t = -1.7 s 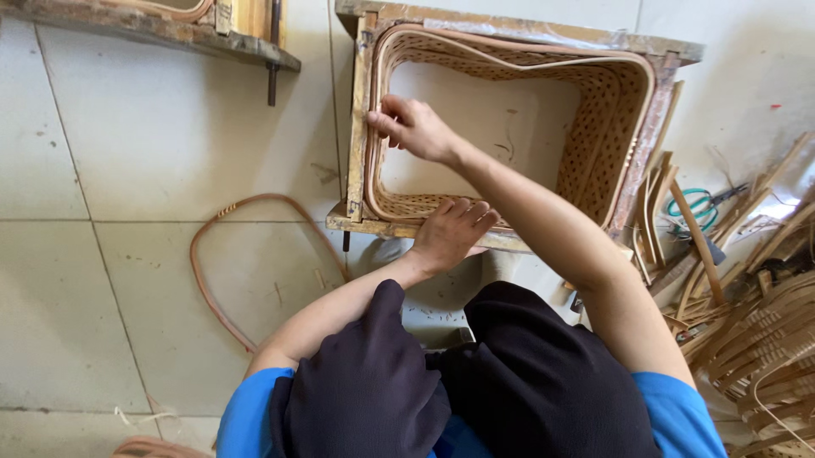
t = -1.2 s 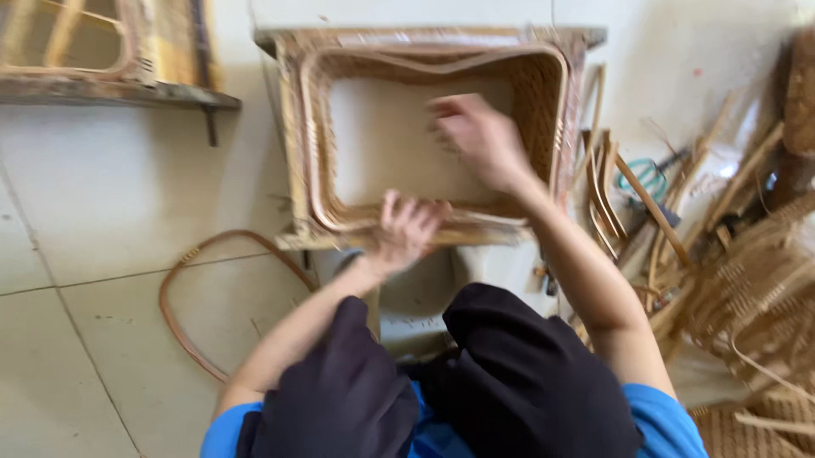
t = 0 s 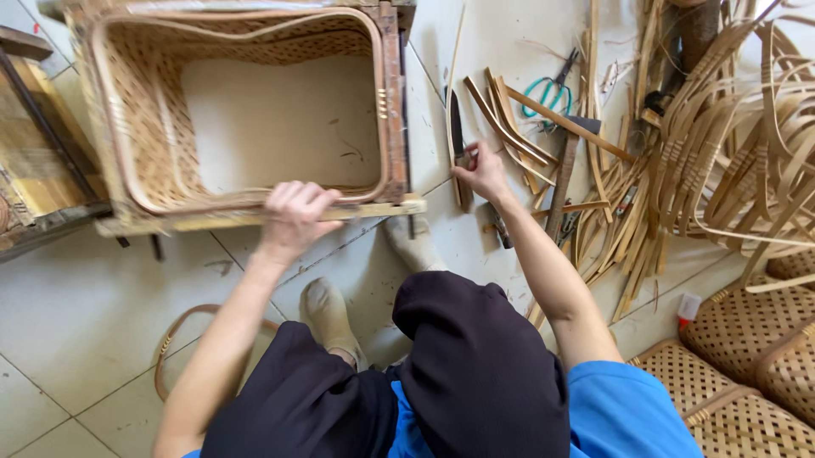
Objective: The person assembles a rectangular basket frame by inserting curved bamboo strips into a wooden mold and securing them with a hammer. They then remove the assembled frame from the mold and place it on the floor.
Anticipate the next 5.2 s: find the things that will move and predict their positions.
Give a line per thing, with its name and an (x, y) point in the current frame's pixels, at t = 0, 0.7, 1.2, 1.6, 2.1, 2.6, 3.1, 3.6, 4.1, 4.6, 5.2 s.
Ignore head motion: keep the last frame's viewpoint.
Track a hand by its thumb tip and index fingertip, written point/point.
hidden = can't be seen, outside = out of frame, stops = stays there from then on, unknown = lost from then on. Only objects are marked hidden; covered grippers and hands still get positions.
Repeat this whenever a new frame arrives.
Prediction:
wooden mold holding a woven basket: (248, 112) (272, 152) (274, 154) (276, 150) (268, 158) (278, 141) (295, 147) (305, 181) (247, 233) stops
dark-bladed knife with wooden handle: (460, 150) (456, 210) (442, 210) (454, 192) (504, 211) (522, 205) stops
long pale bamboo strip: (451, 95) (451, 95) (451, 95) (451, 95) (451, 95) (480, 117) (584, 155) (446, 204) (303, 254) (298, 208) (302, 196)
left hand: (338, 228)/(334, 196) (405, 100)/(381, 85) (405, 107)/(386, 91) (403, 106)/(385, 86) (408, 226)/(409, 181) (391, 245)/(399, 211) (433, 207)/(402, 183) (410, 280)/(396, 260) (329, 253)/(320, 239) (325, 235)/(325, 221) (321, 215)/(320, 215)
right hand: (457, 171)/(471, 155) (447, 186)/(456, 177) (422, 164)/(433, 163) (429, 156)/(426, 170) (496, 181)/(508, 176) (490, 207)/(500, 202) (684, 124)/(684, 126) (390, 78)/(374, 72) (112, 177)/(132, 168) (167, 143)/(153, 129) (218, 154)/(203, 143)

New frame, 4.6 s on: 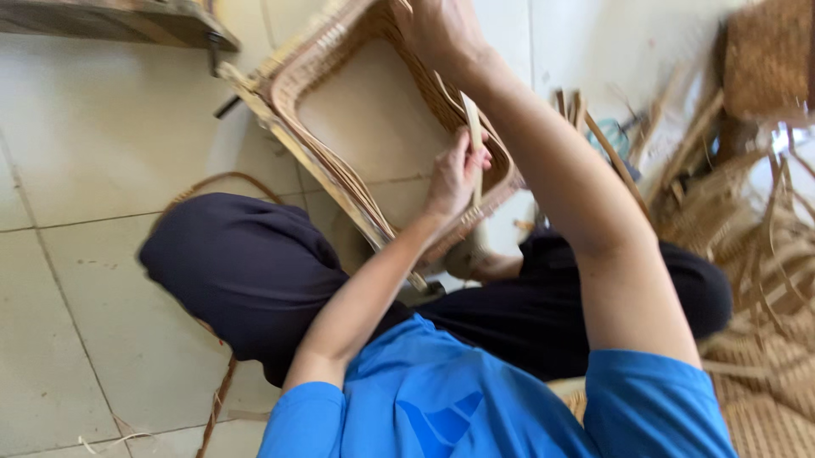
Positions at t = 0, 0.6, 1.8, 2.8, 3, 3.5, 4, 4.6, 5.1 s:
wooden mold holding a woven basket: (379, 125) (379, 125) (409, 103) (409, 119) stops
long pale bamboo strip: (470, 114) (449, 116) (482, 77) (494, 5) stops
long tan bamboo strip: hidden hidden hidden hidden (499, 149) (465, 145) (433, 144) (423, 135) (473, 49)
left hand: (483, 145)/(486, 135) (465, 136)/(460, 137) (486, 210)/(488, 193) (497, 173)/(499, 150) (492, 167)/(495, 143) (471, 174)/(472, 169) (454, 168)/(449, 164) (454, 167)/(449, 153) (422, 174)/(423, 137)
right hand: (403, 8)/outside (389, 50)/(384, 34) (604, 124)/(603, 123) (607, 28)/(599, 30) (441, 15)/(435, 16) (379, 15)/(388, 16) (367, 67)/(362, 46) (367, 75)/(362, 59) (552, 195)/(548, 193)

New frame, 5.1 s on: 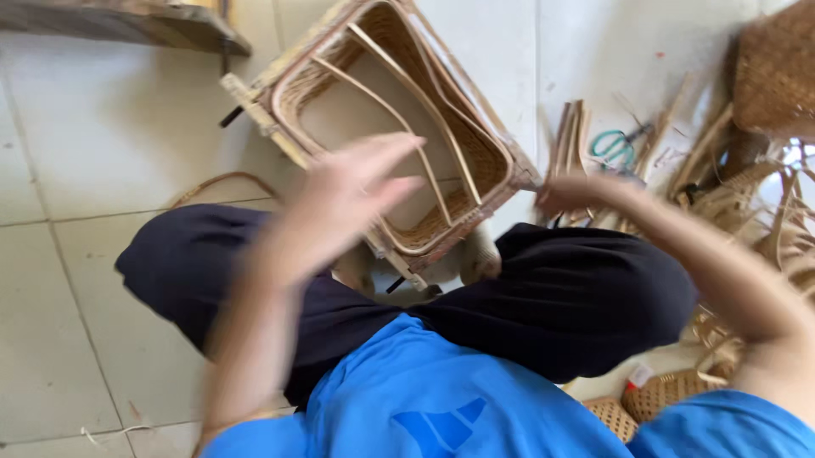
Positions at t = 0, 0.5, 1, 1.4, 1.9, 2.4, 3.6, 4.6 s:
wooden mold holding a woven basket: (388, 134) (391, 143) (402, 67) (414, 89) (417, 90) (414, 94) (415, 104) (424, 106)
claw hammer with wooden handle: (614, 207) (614, 207) (614, 207) (615, 206) (599, 97) (583, 96) (591, 54) (565, 36)
left hand: (392, 191)/(393, 155) (343, 219)/(380, 181) (411, 177)/(421, 135) (434, 192)/(437, 150) (441, 190)/(442, 150) (440, 191)/(441, 151) (463, 54)/outside (458, 38)/outside
right hand: (537, 206)/(534, 204) (480, 229)/(473, 229) (552, 138)/(560, 126) (598, 208)/(612, 208) (570, 111)/(576, 102) (559, 112)/(567, 105) (570, 85)/(577, 81) (549, 60)/(558, 62)

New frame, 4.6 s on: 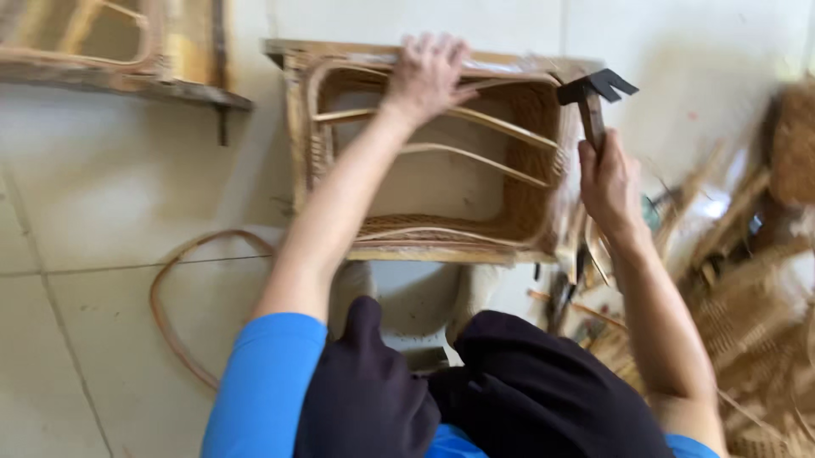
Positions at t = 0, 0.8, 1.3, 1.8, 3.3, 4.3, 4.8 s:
wooden mold holding a woven basket: (436, 155) (427, 155) (435, 156) (434, 147) (447, 138) stops
claw hammer with wooden handle: (596, 134) (645, 94) (646, 164) (653, 161) stops
short bamboo strip: hidden hidden hidden hidden (638, 165) (538, 158) (532, 163)
left hand: (476, 91)/(454, 39) (472, 96)/(460, 45) (451, 96)/(440, 95) (446, 94)/(435, 95) (463, 253)/(463, 218) (493, 171)/(480, 137) (481, 75)/(473, 58)
right hand: (578, 134)/(589, 135) (622, 106)/(640, 90) (629, 140)/(648, 125) (554, 93)/(557, 80) (653, 122)/(652, 120) (539, 65)/(529, 70) (518, 77)/(520, 86)

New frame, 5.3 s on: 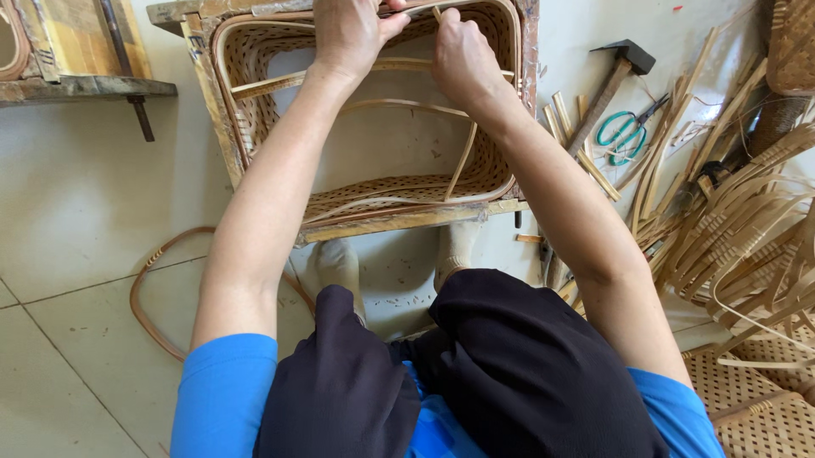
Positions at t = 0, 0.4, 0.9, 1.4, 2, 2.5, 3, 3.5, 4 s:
wooden mold holding a woven basket: (367, 112) (367, 112) (369, 123) (383, 119) (376, 122) (369, 119) stops
short bamboo strip: (474, 121) (466, 126) (466, 154) stops
short bamboo strip: hidden hidden (576, 145) (636, 78) (441, 125) (445, 116) (441, 118) (435, 114) (433, 121)
right hand: (447, 42)/(452, 31) (429, 37)/(443, 30) (548, 113)/(563, 102) (672, 15)/(652, 21) (432, 13)/(423, 27) (421, 27)/(424, 31) (412, 32)/(420, 41) (405, 36)/(410, 42) (404, 58)/(408, 27)

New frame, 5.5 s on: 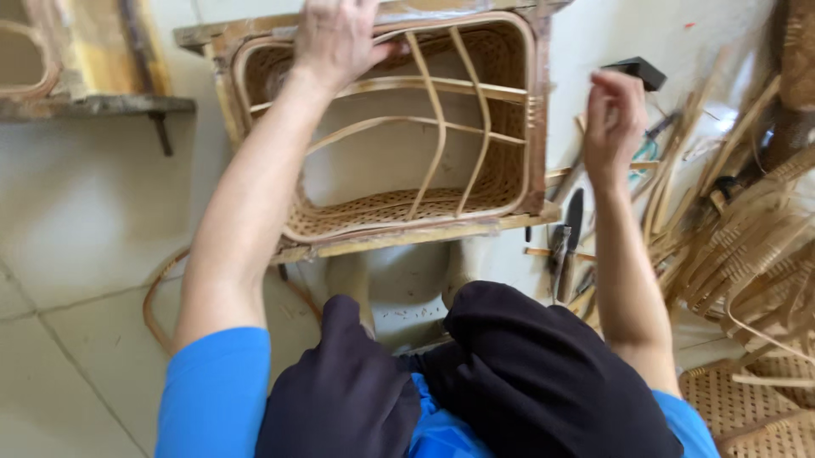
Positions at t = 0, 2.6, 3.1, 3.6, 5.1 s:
right hand: (591, 90)/(589, 78) (364, 49)/(367, 31) (330, 32)/outside (422, 23)/outside (310, 40)/(310, 31)

